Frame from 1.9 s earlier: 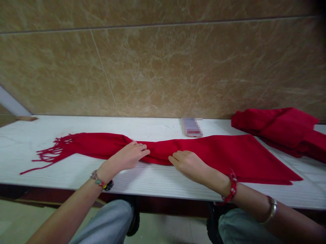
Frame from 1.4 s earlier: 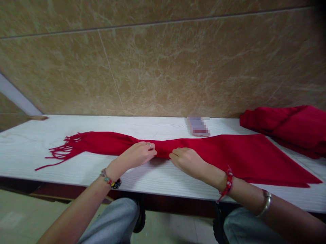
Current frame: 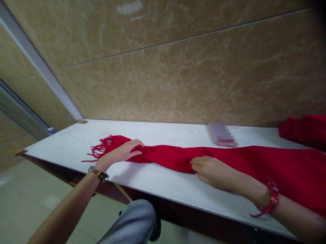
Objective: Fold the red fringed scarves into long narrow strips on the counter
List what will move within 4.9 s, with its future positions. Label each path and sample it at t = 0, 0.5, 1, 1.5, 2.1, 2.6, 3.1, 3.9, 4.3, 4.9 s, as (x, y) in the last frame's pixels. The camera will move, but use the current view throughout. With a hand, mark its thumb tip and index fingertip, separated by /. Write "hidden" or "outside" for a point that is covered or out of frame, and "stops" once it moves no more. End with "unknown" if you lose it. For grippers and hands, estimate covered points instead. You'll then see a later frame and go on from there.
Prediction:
red fringed scarf: (183, 160) (183, 160) (184, 162) (185, 162) (186, 162) (191, 158) (203, 142) (212, 167) (211, 166) (221, 166)
left hand: (142, 153)/(145, 150) (139, 143)/(140, 144) (118, 145)/(121, 145) (112, 151)/(113, 152) (152, 171)/(160, 163) (151, 154)/(159, 152) (162, 121)/(168, 125) (152, 160)/(156, 161) (216, 149)/(212, 149) (226, 159)/(227, 143)
right hand: (197, 171)/(194, 173) (197, 171)/(194, 174) (198, 173)/(194, 175) (201, 173)/(194, 175) (200, 174)/(198, 176) (212, 171)/(209, 172) (234, 145)/(226, 142) (248, 191)/(238, 194) unknown

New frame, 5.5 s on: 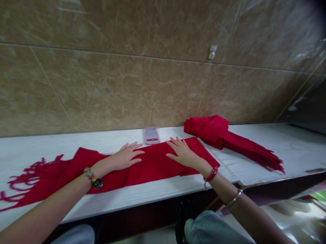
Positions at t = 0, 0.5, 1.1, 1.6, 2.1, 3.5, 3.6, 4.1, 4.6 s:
red fringed scarf: (145, 165) (128, 170) (128, 175) (135, 173) (139, 171) (140, 163) (140, 163) (137, 163) (137, 163)
left hand: (140, 159)/(144, 153) (90, 159)/(91, 160) (97, 156)/(96, 161) (126, 172)/(127, 176) (126, 162)/(126, 167) (118, 149)/(124, 150) (117, 148)/(123, 148) (120, 149)/(121, 149) (120, 152)/(122, 148)
right hand: (166, 156)/(165, 143) (141, 150)/(139, 148) (152, 163)/(151, 165) (159, 157)/(156, 158) (161, 151)/(159, 152) (162, 140)/(161, 143) stops

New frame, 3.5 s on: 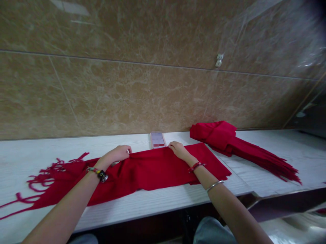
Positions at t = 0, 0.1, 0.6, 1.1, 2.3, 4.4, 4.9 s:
left hand: (125, 155)/(131, 155) (125, 153)/(131, 154) (129, 155)/(129, 154) (128, 157)/(129, 154) (103, 158)/(98, 160) (115, 194)/(122, 197) (112, 205)/(118, 205)

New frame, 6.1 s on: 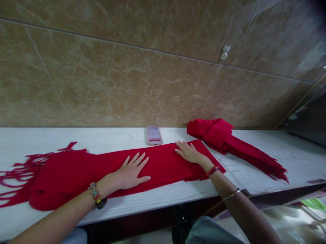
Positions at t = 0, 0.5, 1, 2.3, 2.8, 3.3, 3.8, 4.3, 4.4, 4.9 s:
red fringed scarf: (147, 167) (140, 170) (119, 173) (115, 170) (112, 177) (112, 180) (111, 178) (111, 179) (110, 179) (106, 178)
left hand: (151, 178)/(148, 159) (133, 197)/(139, 169) (66, 151)/(69, 142) (1, 194)/(10, 170) outside/(9, 170) outside outside outside outside outside
right hand: (176, 152)/(174, 144) (169, 158)/(164, 148) (126, 184)/(121, 172) (101, 198)/(98, 183) (99, 156)/(98, 157) (97, 159)/(96, 161) (98, 156)/(89, 158) (94, 157)/(88, 159) (95, 155)/(88, 156) (95, 153)/(91, 148)

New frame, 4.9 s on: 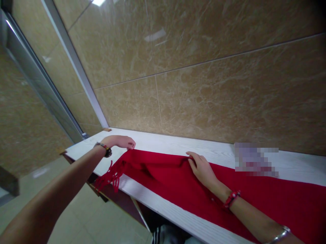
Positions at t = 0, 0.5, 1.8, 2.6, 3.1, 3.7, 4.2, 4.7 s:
red fringed scarf: (203, 188) (207, 191) (206, 190) (208, 190) (209, 191) (205, 190) (208, 190) (210, 192)
left hand: (132, 149)/(131, 151) (137, 153)/(142, 150) (125, 144)/(127, 144) (116, 162)/(119, 162) (139, 172)/(147, 170) (168, 191)/(171, 189) (165, 191)/(169, 192) (166, 196)/(168, 201)
right hand: (191, 159)/(186, 154) (184, 168)/(179, 163) (179, 176)/(172, 177) (177, 199)/(179, 205) (192, 204)/(188, 207) (233, 221)/(218, 214) (241, 229)/(233, 227) (249, 243)/(238, 238)

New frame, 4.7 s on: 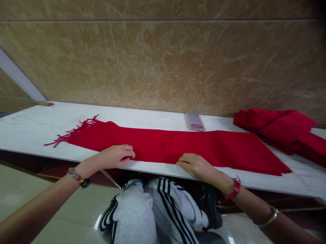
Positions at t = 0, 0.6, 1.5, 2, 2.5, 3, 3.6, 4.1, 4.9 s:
red fringed scarf: (163, 146) (170, 146) (160, 148) (154, 151) (157, 150) (157, 149) (162, 147) (164, 146) (171, 147)
left hand: (129, 158)/(131, 161) (158, 152)/(163, 143) (112, 119)/(116, 119) (93, 127)/(94, 128) (96, 124)/(97, 118) (110, 138)/(113, 128) (123, 147)/(128, 136) (144, 146)/(145, 135) (149, 140)/(147, 131)
right hand: (181, 167)/(177, 167) (186, 159)/(181, 146) (153, 131)/(151, 129) (147, 132)/(147, 133) (152, 130)/(148, 128) (147, 133)/(143, 129) (139, 150)/(138, 139) (153, 156)/(150, 144) (188, 145)/(187, 136)

